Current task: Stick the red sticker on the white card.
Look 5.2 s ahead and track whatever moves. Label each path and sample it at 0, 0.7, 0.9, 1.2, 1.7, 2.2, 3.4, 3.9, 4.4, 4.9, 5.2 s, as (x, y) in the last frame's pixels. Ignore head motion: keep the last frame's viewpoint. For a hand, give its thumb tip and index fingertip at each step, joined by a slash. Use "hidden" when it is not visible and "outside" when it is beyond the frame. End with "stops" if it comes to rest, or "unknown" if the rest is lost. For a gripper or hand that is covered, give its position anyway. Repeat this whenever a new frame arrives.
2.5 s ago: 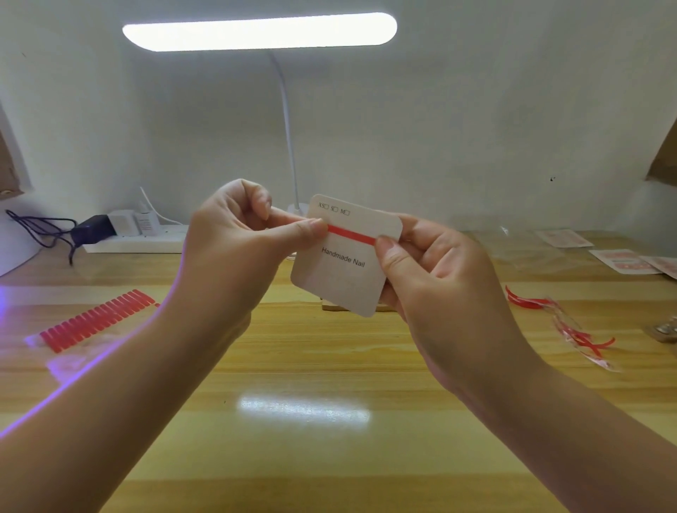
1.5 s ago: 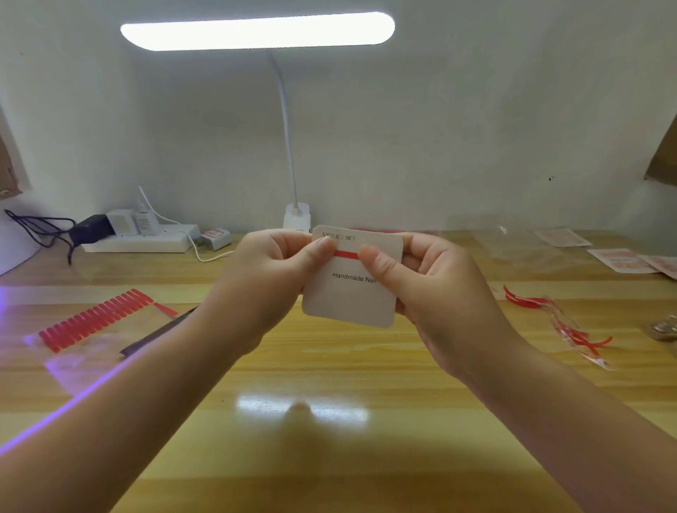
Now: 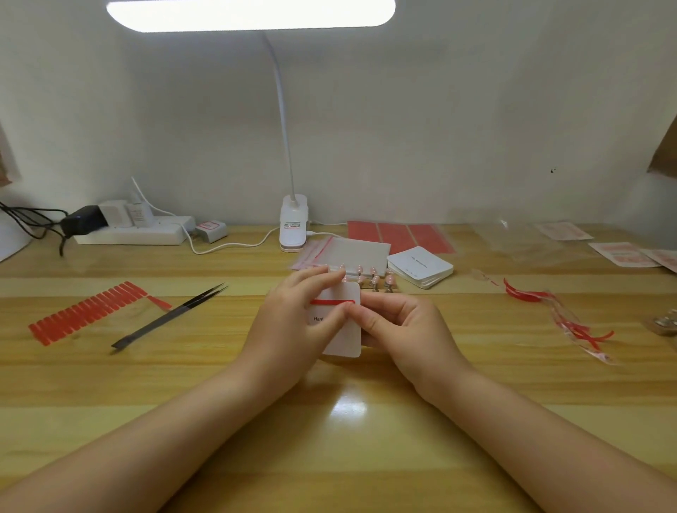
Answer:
white Handmade Nail card: (330, 318) (328, 323) (328, 323) (329, 323) (327, 324) (328, 324) (337, 330) (334, 339) (341, 328) (339, 326) (336, 332)
red sticker backing strip: (331, 303) (320, 308) (320, 308) (320, 309) (318, 309) (317, 310) hidden hidden (346, 304) (333, 307) (325, 308)
left hand: (348, 305)/(344, 267) (345, 305)/(345, 271) (346, 304)/(345, 271) (344, 303)/(344, 270) (345, 303)/(340, 271) (345, 305)/(341, 275) (346, 305)/(342, 302) (342, 306)/(342, 308) (342, 313)/(342, 310) (345, 308)/(348, 301) (345, 310)/(343, 303)
right hand: (351, 306)/(337, 291) (348, 318)/(332, 290) (346, 317)/(332, 289) (344, 315)/(331, 288) (343, 317)/(334, 291) (344, 318)/(333, 289) (349, 313)/(340, 288) (346, 321)/(337, 294) (353, 314)/(342, 293) (354, 311)/(342, 290) (349, 316)/(338, 292)

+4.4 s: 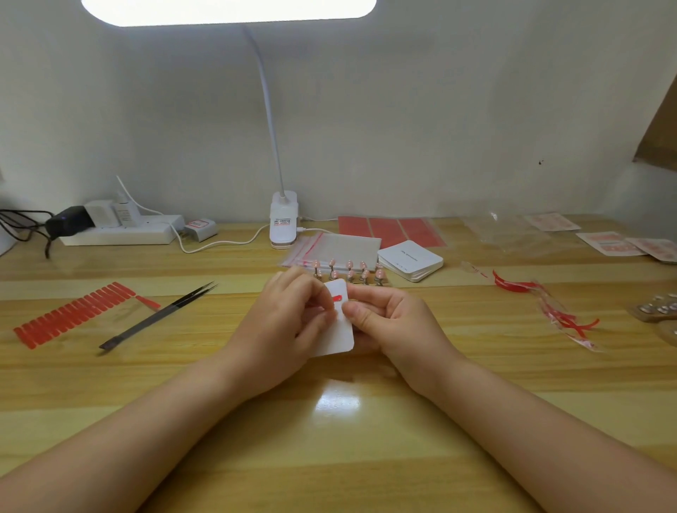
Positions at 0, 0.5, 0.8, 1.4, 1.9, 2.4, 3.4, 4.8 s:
white Handmade Nail card: (330, 323) (328, 322) (325, 327) (324, 333) (325, 307) (334, 298) (348, 230) (335, 244)
red sticker backing strip: (335, 299) (322, 302) (313, 304) (313, 295) (312, 288) (305, 272) (249, 296) hidden
left hand: (331, 308)/(330, 305) (333, 303)/(337, 296) (334, 305)/(332, 298) (329, 298)/(324, 299) (307, 269)/(302, 266) (282, 247)/(273, 247) (252, 271)/(257, 272) unknown
right hand: (342, 309)/(331, 288) (343, 306)/(331, 285) (338, 311)/(327, 288) (336, 313)/(329, 291) (351, 301)/(344, 286) (363, 294)/(356, 282) (385, 225)/(376, 211) (365, 228)/(353, 222)

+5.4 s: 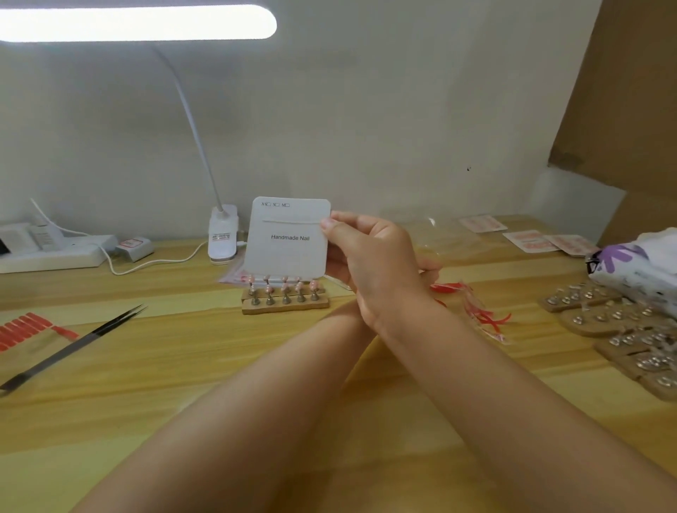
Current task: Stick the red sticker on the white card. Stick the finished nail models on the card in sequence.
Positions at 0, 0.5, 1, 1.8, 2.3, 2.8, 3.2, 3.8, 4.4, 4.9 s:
white Handmade Nail card: (288, 238) (304, 237) (273, 338) (278, 356) stops
wooden nail stand with metal pegs: (286, 299) (286, 299) (286, 299) (275, 308) (271, 297) (267, 298) (256, 306) (253, 305) (254, 306) (248, 312)
pink press-on nail: (314, 286) (314, 286) (314, 286) (315, 291) (312, 278) (311, 275) (290, 285) (272, 293) (273, 294) (264, 297)
right hand: (320, 223)/(317, 217) (348, 231)/(342, 231) (313, 313)/(314, 312) (319, 304)/(325, 316) (317, 292)/(318, 279) (307, 279)/(310, 277) (296, 292)/(296, 289) (284, 299)/(281, 294) (289, 299)/(282, 295) (276, 301)/(276, 301)

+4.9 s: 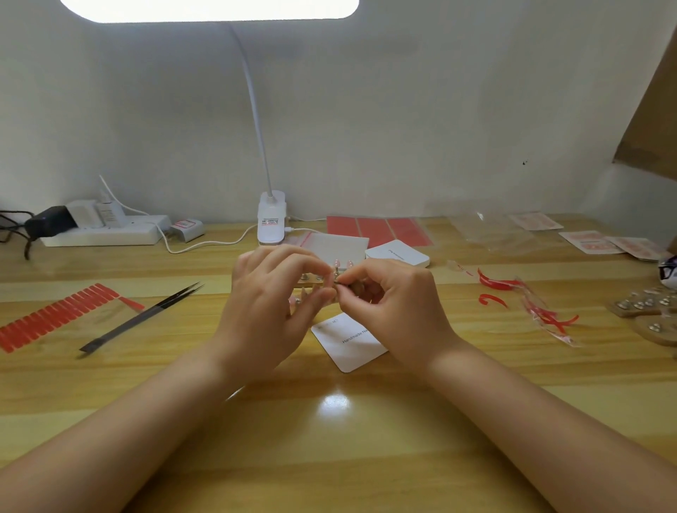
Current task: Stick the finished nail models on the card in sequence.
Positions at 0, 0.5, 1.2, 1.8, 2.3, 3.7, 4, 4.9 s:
pink press-on nail: (329, 280) (325, 277) (323, 274) (321, 272) (321, 270) (325, 270) (323, 268) (288, 239)
left hand: (333, 283)/(327, 276) (318, 270)/(337, 272) (327, 277)/(325, 281) (313, 266)/(322, 274) (307, 263)/(313, 271) (311, 257)/(326, 276) (314, 257)/(329, 273) (288, 238)/(299, 246)
right hand: (338, 285)/(339, 286) (344, 285)/(340, 282) (343, 288)/(340, 289) (341, 284)/(336, 285) (338, 283)/(336, 285) (337, 282)/(337, 282) (339, 278)/(340, 278) (361, 279)/(368, 281)

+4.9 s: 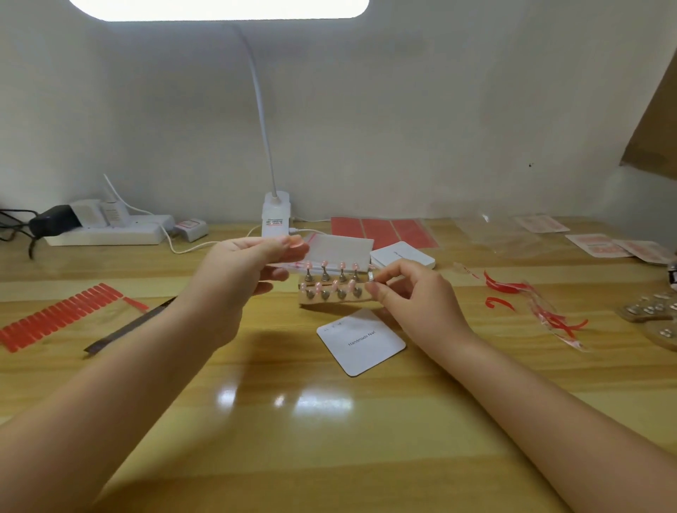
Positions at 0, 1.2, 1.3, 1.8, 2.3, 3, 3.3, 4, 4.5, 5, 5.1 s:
white Handmade Nail card: (361, 341) (361, 341) (361, 341) (361, 341) (361, 341) (361, 341) (361, 341) (361, 341) (361, 344) (374, 302) (374, 292)
wooden nail stand with metal pegs: (337, 290) (355, 291) stops
pink press-on nail: (295, 240) (325, 274) (326, 274) (331, 274) (334, 271) (344, 277) (339, 276) (324, 273) (323, 289) stops
left hand: (295, 239)/(305, 247) (320, 261)/(337, 276) (324, 262)/(340, 277) (329, 264)/(344, 270) (336, 275)/(352, 271) (341, 286)/(352, 265) (342, 286)/(347, 256) (325, 279)/(332, 258) (324, 292)/(326, 277) (318, 287)/(324, 275) (325, 288)/(330, 277)
right hand: (367, 281)/(374, 283) (384, 302)/(397, 267) (390, 295)/(400, 268) (365, 263)/(362, 257) (340, 275)/(334, 280) (346, 273)/(355, 292) (343, 274)/(342, 295) (350, 321)/(350, 302) (349, 377)/(357, 311) (348, 334)/(380, 258) (347, 318)/(386, 247)

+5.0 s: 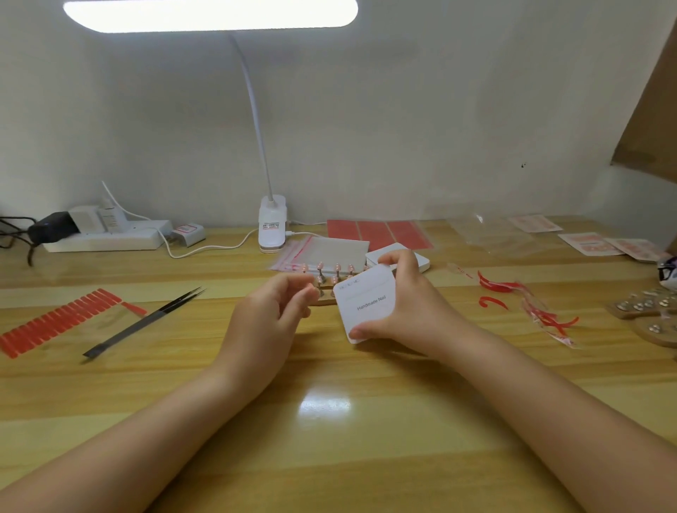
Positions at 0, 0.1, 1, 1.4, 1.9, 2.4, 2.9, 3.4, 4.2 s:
white Handmade Nail card: (367, 303) (367, 293) (350, 249) (339, 255) (341, 255) (343, 254) (345, 254) (341, 260) (336, 275)
pink press-on nail: (314, 287) (319, 289) (310, 230) (314, 233) (315, 233) (319, 236) (321, 240) (317, 247) (316, 267)
left hand: (313, 289)/(319, 277) (320, 290)/(325, 279) (313, 239)/(307, 194) (318, 241)/(312, 216) (317, 241)/(314, 220) (311, 235)/(307, 228) (320, 245)/(318, 237) (320, 240)/(318, 251) (325, 264)/(327, 270)
right hand: (344, 334)/(374, 260) (343, 319)/(380, 249) (336, 254)/(340, 217) (325, 260)/(326, 227) (325, 260)/(329, 225) (329, 261)/(331, 226) (331, 259)/(330, 227) (332, 267)/(330, 229) (329, 281)/(333, 243)

